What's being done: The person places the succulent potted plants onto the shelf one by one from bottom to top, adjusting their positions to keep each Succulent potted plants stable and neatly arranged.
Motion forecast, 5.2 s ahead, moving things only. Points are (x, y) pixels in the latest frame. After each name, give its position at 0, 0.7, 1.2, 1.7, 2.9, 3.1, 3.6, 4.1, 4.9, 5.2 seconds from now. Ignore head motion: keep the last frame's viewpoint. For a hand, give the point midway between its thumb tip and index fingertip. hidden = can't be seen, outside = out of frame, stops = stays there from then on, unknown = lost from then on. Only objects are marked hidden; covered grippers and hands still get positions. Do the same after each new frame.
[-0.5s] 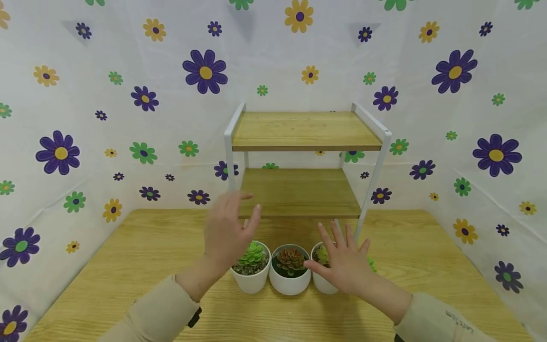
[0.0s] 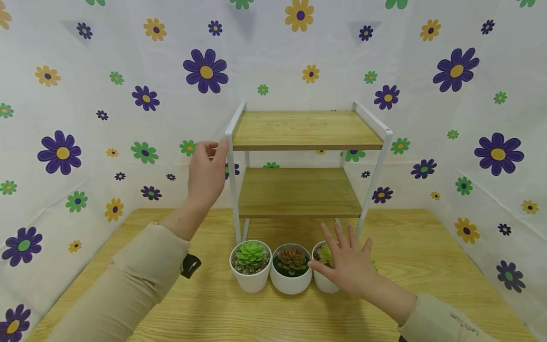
green succulent in small round white pot: (367, 266) (367, 266) (367, 266) (367, 266) (364, 267) (365, 267) (369, 255) (343, 223) (289, 205) (285, 201)
left hand: (218, 144) (222, 138) (221, 133) stops
right hand: (305, 237) (329, 233) (364, 234) (354, 258) (351, 263) (352, 263) (355, 251) (332, 222) (282, 205) (279, 203)

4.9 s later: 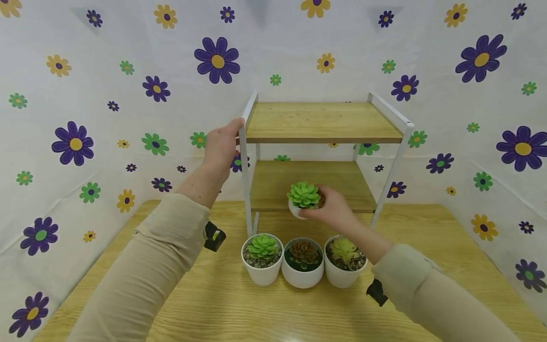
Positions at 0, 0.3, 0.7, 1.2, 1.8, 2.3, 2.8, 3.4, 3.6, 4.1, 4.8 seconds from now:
green succulent in small round white pot: (303, 200) (299, 196) (294, 192) (287, 189) stops
right hand: (294, 199) (291, 197) (285, 193) (278, 189) (281, 183) (324, 201) (350, 235) (341, 252) (338, 251) (335, 249) unknown

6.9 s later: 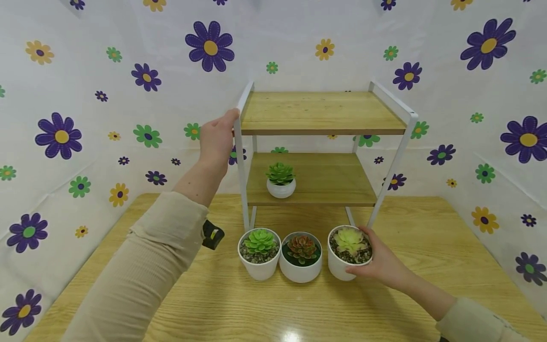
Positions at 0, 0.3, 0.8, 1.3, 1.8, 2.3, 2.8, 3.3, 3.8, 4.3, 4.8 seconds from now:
yellow-green succulent in tapered white pot: (349, 252) (349, 251) (350, 249) (351, 246) (351, 243) (353, 238) (356, 230) (360, 215) (361, 197) (356, 186) (351, 186)
right hand: (339, 241) (339, 241) (340, 240) (342, 237) (342, 233) (343, 228) (347, 221) (351, 206) (351, 191) (348, 179) (342, 177)

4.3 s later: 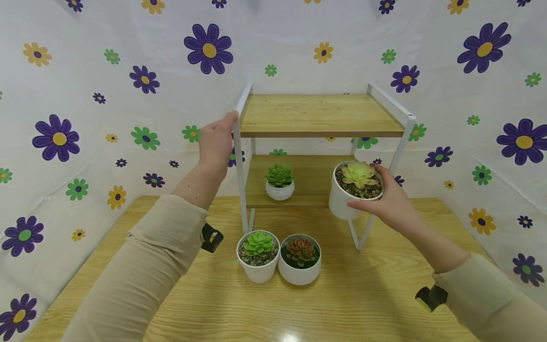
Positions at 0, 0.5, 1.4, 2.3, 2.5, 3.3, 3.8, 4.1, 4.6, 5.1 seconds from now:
yellow-green succulent in tapered white pot: (355, 188) (350, 188) (347, 186) (341, 181) (339, 178) (336, 173) stops
right hand: (347, 181) (341, 180) (338, 175) (332, 169) (331, 168) (328, 161) (333, 170) (335, 190) (311, 228) (299, 236)

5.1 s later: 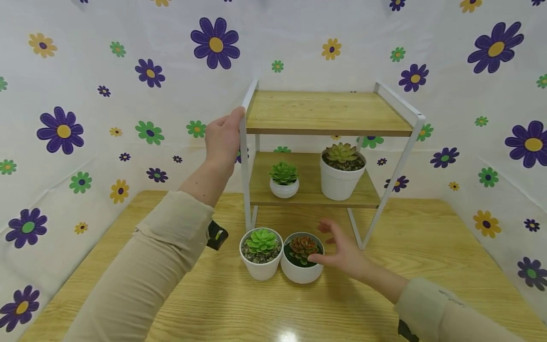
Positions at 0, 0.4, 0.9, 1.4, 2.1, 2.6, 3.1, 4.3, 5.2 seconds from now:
reddish succulent in wide white bowl pot: (303, 256) (303, 256) (302, 257) (302, 257) (308, 250) (324, 240) (326, 241) (328, 188) (323, 117)
right hand: (303, 234) (299, 241) (297, 244) (297, 246) (303, 240) (317, 230) (319, 230) (322, 177) (319, 108)

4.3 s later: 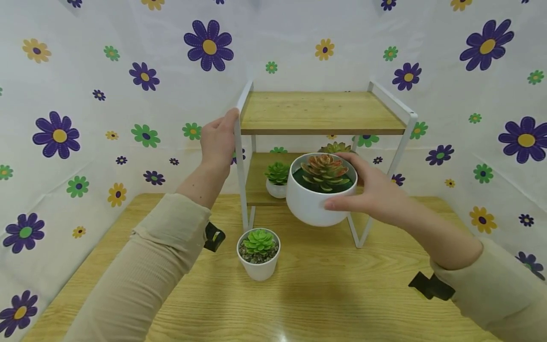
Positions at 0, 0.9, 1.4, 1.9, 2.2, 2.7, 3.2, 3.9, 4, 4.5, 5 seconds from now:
reddish succulent in wide white bowl pot: (321, 188) (314, 118) (298, 107) (295, 101) (293, 100) (291, 97) (288, 95) (282, 92) stops
right hand: (316, 177) (311, 109) (295, 98) (295, 97) (293, 97) (290, 93) (287, 90) (282, 88) (283, 87) (297, 103) (279, 210)

